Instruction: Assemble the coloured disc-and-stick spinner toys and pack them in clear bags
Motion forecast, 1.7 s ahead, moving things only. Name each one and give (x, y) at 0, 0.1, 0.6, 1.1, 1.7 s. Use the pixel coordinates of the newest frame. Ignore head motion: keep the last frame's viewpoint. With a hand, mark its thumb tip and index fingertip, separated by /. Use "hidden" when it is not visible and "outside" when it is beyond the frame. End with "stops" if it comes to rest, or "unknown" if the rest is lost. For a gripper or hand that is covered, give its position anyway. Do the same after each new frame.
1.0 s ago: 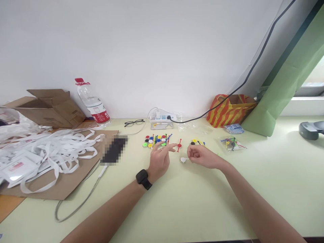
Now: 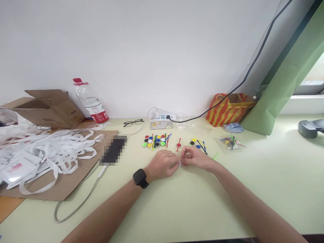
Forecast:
right hand: (180, 163)/(183, 159) (180, 161)/(183, 159) (180, 161)/(182, 159) (182, 161)/(181, 160) (183, 150)/(184, 154)

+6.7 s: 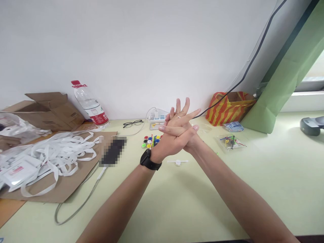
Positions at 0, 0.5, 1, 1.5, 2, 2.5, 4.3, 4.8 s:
green disc: hidden hidden (189, 147) (189, 147) (189, 147) (189, 147) hidden (183, 143)

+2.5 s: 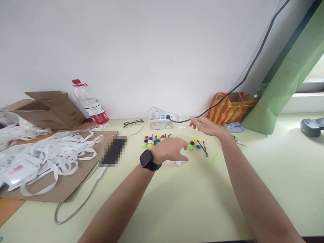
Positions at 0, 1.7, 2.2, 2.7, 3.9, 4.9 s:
green disc: (190, 147) hidden (184, 143) (172, 135) (167, 130) (169, 128)
green stick: (214, 159) hidden hidden (172, 131) (175, 128) (170, 128)
left hand: (190, 159)/(186, 151) (193, 150)/(192, 149) (186, 146)/(182, 143) (176, 140)/(176, 134) (179, 131)/(180, 128) (169, 129)/(169, 127)

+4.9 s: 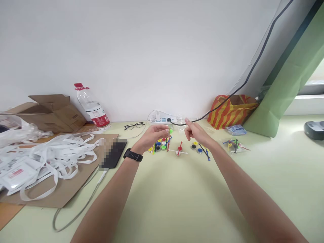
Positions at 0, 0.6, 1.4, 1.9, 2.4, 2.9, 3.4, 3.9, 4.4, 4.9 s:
green disc: (171, 131) (176, 136) (175, 135) (181, 140) (185, 148) (188, 148) stops
green stick: (172, 131) (177, 137) (176, 135) (181, 139) (187, 152) (190, 149) stops
black stick: (203, 149) (203, 149) (203, 149) (203, 149) (203, 149) (203, 149) (203, 149) (205, 150) (208, 153) (209, 153)
red disc-and-stick spinner: (180, 148) (180, 148) (180, 148) (180, 148) (180, 148) (182, 149) (186, 150) stops
left hand: (170, 132)/(171, 130) (177, 139)/(177, 137) (176, 137)/(175, 136) (182, 143)/(180, 140) (183, 156)/(184, 150) (182, 151)/(182, 147) (176, 152)/(189, 148) (177, 153)/(189, 145) (185, 154)/(191, 152) (179, 155)/(188, 147)
right hand: (185, 121)/(190, 141) (177, 135)/(181, 141) (178, 136)/(180, 140) (182, 140)/(185, 144) (188, 151)/(191, 150) (204, 142)/(201, 143) (206, 152)/(206, 150) (207, 148)/(207, 147) (206, 153)/(208, 151) (209, 154)/(210, 152)

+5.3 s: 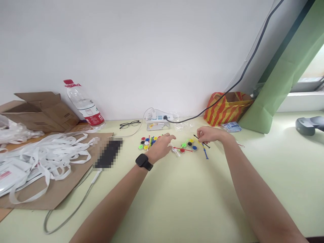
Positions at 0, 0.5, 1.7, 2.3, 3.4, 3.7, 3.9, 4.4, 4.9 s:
black disc: (189, 144) (189, 144) (175, 177) (175, 170) (169, 171) (169, 171) (171, 173) (171, 168) (171, 165)
black stick: (202, 141) (196, 144) (182, 180) (179, 166) (172, 177) (172, 177) (174, 176) (173, 170) (172, 169)
left hand: (171, 146)/(176, 141) (167, 144)/(177, 140) (184, 187)/(184, 180) (180, 180)/(179, 168) (173, 176)/(175, 172) (174, 175)/(175, 171) (172, 174)/(176, 169) (171, 170)/(172, 162) (170, 168)/(171, 161)
right hand: (202, 143)/(201, 141) (194, 143)/(193, 144) (179, 179)/(179, 178) (184, 165)/(180, 162) (177, 175)/(179, 174) (178, 174)/(179, 173) (180, 171)/(180, 168) (186, 164)/(184, 170) (192, 157)/(192, 163)

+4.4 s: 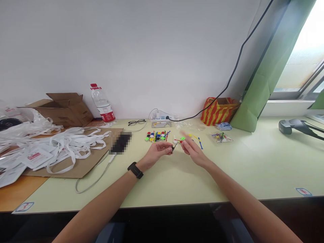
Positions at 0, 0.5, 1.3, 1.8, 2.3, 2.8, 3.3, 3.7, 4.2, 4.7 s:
black disc: (172, 148) (171, 147) (168, 142) (168, 143) (169, 144) (172, 145) (184, 145) stops
black stick: (174, 148) (173, 148) (170, 143) (169, 143) (171, 145) (174, 145) (184, 145) stops
blue disc: (192, 140) (192, 140) (192, 140) (192, 140) (192, 140) (192, 140) (192, 140) (194, 140) (195, 141) (188, 151)
blue stick: (200, 143) (200, 143) (200, 143) (200, 137) (198, 137) (199, 134) (196, 138) (197, 139) (199, 140) (186, 152)
left hand: (172, 149)/(173, 146) (171, 149)/(172, 146) (166, 142)/(167, 141) (166, 142)/(167, 141) (168, 144)/(168, 142) (168, 146)/(170, 145) (174, 155)/(175, 154) (175, 156)/(176, 156) (174, 156)/(175, 157) (177, 161)/(177, 157)
right hand: (183, 144)/(182, 150) (187, 140)/(188, 146) (203, 144)/(201, 144) (201, 138)/(200, 140) (200, 136)/(202, 137) (201, 138)/(199, 136) (203, 141)/(200, 141) (203, 141)/(199, 141) (204, 141)/(203, 143) (193, 148)/(190, 152)

